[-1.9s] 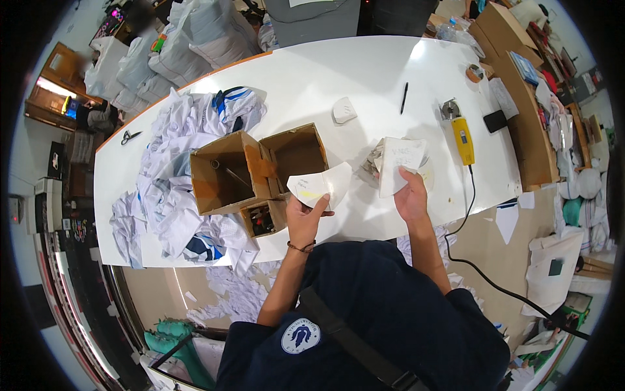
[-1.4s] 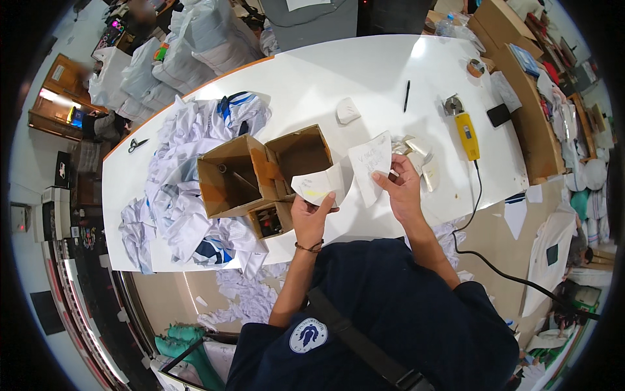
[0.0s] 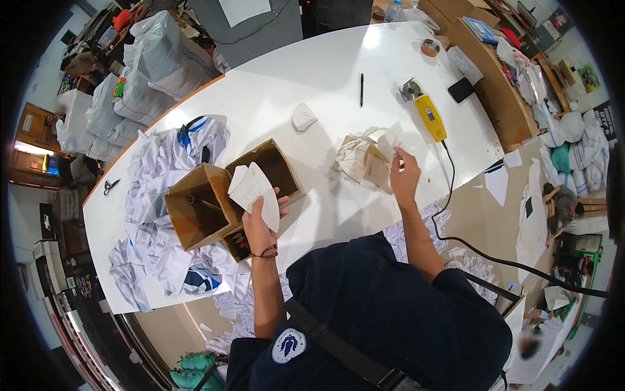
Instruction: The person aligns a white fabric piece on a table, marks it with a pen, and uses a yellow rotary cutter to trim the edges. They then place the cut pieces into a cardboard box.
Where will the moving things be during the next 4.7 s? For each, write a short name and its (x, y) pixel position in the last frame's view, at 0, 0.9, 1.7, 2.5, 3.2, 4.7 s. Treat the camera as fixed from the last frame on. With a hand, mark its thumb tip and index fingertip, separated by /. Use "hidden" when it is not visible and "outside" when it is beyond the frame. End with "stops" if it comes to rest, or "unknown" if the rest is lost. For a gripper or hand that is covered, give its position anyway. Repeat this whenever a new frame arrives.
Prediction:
white pattern pieces with faint handwriting: (255, 193) (251, 194) (254, 193) (259, 192) (318, 219) (279, 209)
brown cardboard pattern piece: (376, 168) (341, 187) stops
grey-beige card pattern piece: hidden (346, 206) (354, 205) (331, 226) hidden (338, 213)
left hand: (259, 196)/(265, 187) (255, 198)/(262, 189) (259, 197)/(269, 191) (263, 197)/(274, 191) (314, 233)/(315, 219) (282, 220)/(293, 216)
right hand: (395, 157)/(396, 148) (365, 193)/(369, 188) (367, 211)/(369, 205) (345, 225)/(346, 222) (339, 219)/(336, 206) (353, 212)/(353, 197)

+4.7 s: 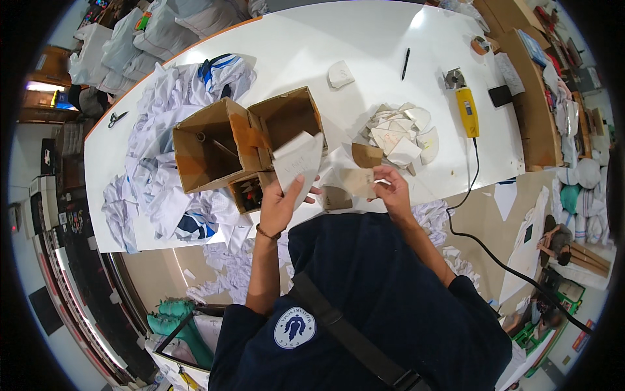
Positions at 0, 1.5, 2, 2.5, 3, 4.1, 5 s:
white pattern pieces with faint handwriting: (299, 163) (279, 149) (280, 150) (281, 152) (280, 148) (289, 136) (299, 135)
small white fan-shaped pattern piece: (403, 152) (405, 152) (395, 164) (340, 183) (340, 183) hidden hidden
white rounded pattern piece with yellow spot: (429, 146) (429, 146) (429, 146) (429, 146) (427, 140) (352, 180) (342, 188)
left hand: (301, 176)/(312, 174) (283, 159)/(294, 157) (284, 160)/(295, 157) (286, 161)/(297, 158) (283, 156)/(296, 153) (292, 146)/(298, 146) (319, 183)/(329, 176)
right hand: (373, 184)/(375, 168) (413, 159)/(422, 146) (402, 171)/(406, 166) (370, 194)/(364, 186) (417, 153)/(444, 142) (369, 182)/(370, 177) (399, 156)/(410, 147)

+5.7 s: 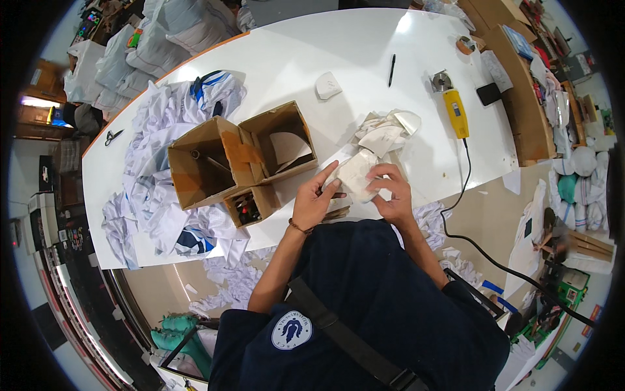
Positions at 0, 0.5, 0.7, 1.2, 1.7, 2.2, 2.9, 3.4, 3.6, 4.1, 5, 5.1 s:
cream pattern piece with black handwriting: (358, 174) (392, 159) (357, 174) (276, 148) (282, 147) (282, 147) hidden hidden hidden hidden hidden hidden
cream curved pattern piece: hidden (336, 169) (334, 170) (260, 154) hidden hidden hidden hidden hidden hidden hidden hidden
off-white fan-shaped pattern piece: hidden hidden hidden (381, 141) (383, 138) (358, 183) (278, 149) (278, 149) (278, 149) (278, 149) hidden hidden
off-white curved pattern piece: hidden hidden hidden hidden hidden hidden (376, 145) (376, 148) (377, 149) (334, 194) (282, 140) (282, 140)
left hand: (339, 182)/(337, 163) (318, 183)/(320, 174) (326, 186)/(326, 176) (274, 158)/(255, 138) (304, 185)/(296, 169) (343, 193)/(338, 179) (266, 175)/(258, 165) (313, 191)/(313, 184) (321, 191)/(319, 185) (342, 206)/(333, 184) (322, 197)/(320, 180) (326, 202)/(324, 186)
right hand: (372, 188)/(374, 185) (410, 159)/(406, 153) (374, 169)/(370, 162) (399, 151)/(403, 147) (383, 148)/(395, 125) (382, 183)/(383, 176) (382, 154)/(393, 147) (393, 155)/(401, 152) (390, 157)/(398, 154) (352, 197)/(355, 186) (385, 155)/(390, 138) (383, 153)/(388, 138)

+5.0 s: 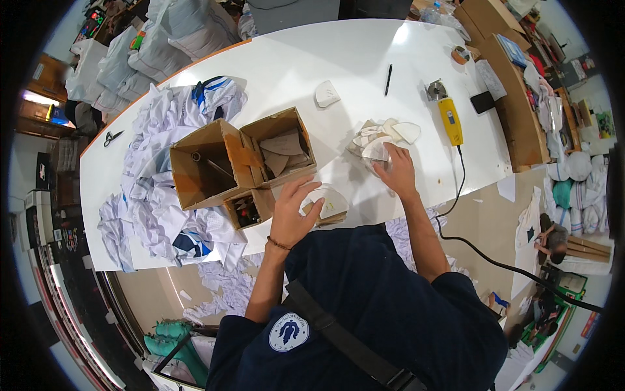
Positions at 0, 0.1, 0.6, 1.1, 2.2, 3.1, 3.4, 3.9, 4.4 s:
white pattern piece with blue writing: (377, 149) (376, 148) (406, 148) (379, 171) (329, 176) (279, 154) (279, 154) hidden hidden
large beige pointed pattern piece: hidden hidden (380, 164) hidden hidden (395, 181) (383, 178) (300, 160) (292, 145)
left hand: (320, 201)/(318, 183) (324, 206)/(323, 189) (326, 210)/(327, 196) (330, 210)/(331, 196) (330, 186)/(325, 173) (322, 214)/(318, 198) (347, 201)/(343, 186) (281, 164)/(282, 160) (291, 179)/(281, 166)
right hand: (381, 161)/(386, 145) (379, 159)/(385, 145) (406, 151)/(405, 152) (377, 174)/(384, 168) (360, 189)/(350, 186) (389, 178)/(392, 169) (391, 171)/(377, 170) (381, 154)/(393, 145) (379, 158)/(398, 145)

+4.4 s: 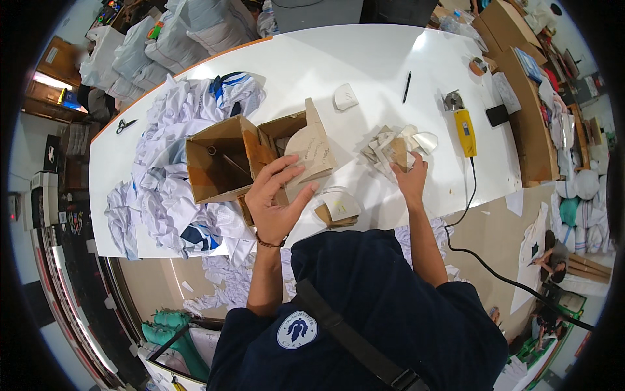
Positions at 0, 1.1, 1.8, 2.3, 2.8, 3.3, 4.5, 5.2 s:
tan and white pattern piece: (398, 152) (399, 155) (295, 148) (300, 150) (300, 150) hidden hidden hidden
plain white pattern piece: hidden hidden (393, 155) (387, 153) (342, 174) (305, 146) (305, 146) hidden
white pattern piece with dark lettering: hidden hidden hidden hidden hidden (396, 161) (364, 172) (343, 175)
pale curved card pattern piece: hidden hidden hidden hidden hidden hidden (399, 166) (412, 161)
left hand: (308, 181)/(300, 167) (328, 188)/(322, 170) (288, 152)/(294, 153) (331, 182)/(329, 173) (333, 181)/(329, 169) (317, 184)/(302, 165) (354, 176)/(352, 169) (325, 179)/(330, 171)
right hand: (393, 165)/(413, 153) (408, 166)/(403, 161) (413, 156)/(412, 155) (386, 168)/(391, 167) (380, 178)/(384, 172) (407, 169)/(414, 165) (419, 162)/(414, 160) (369, 198)/(365, 196)

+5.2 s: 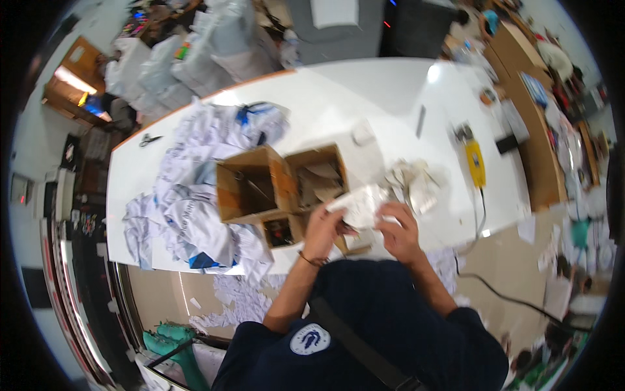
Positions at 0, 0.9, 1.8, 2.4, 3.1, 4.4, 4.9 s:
white pattern piece with dark lettering: (359, 205) (332, 176) (314, 161) (312, 165) (317, 170) (317, 177) (308, 183)
pale curved card pattern piece: (423, 193) hidden (435, 203) (444, 208) (455, 209) (448, 195) (332, 189)
left hand: (343, 208)/(348, 201) (324, 184)/(318, 176) (300, 168)/(294, 163) (299, 171)/(292, 165) (303, 175)/(300, 165) (301, 175)/(299, 165) (291, 176)/(291, 168)
right hand: (382, 226)/(379, 224) (404, 208)/(419, 190) (432, 199)/(430, 201) (437, 207)/(438, 204) (452, 211)/(449, 202) (445, 202)/(456, 189) (353, 205)/(362, 163)

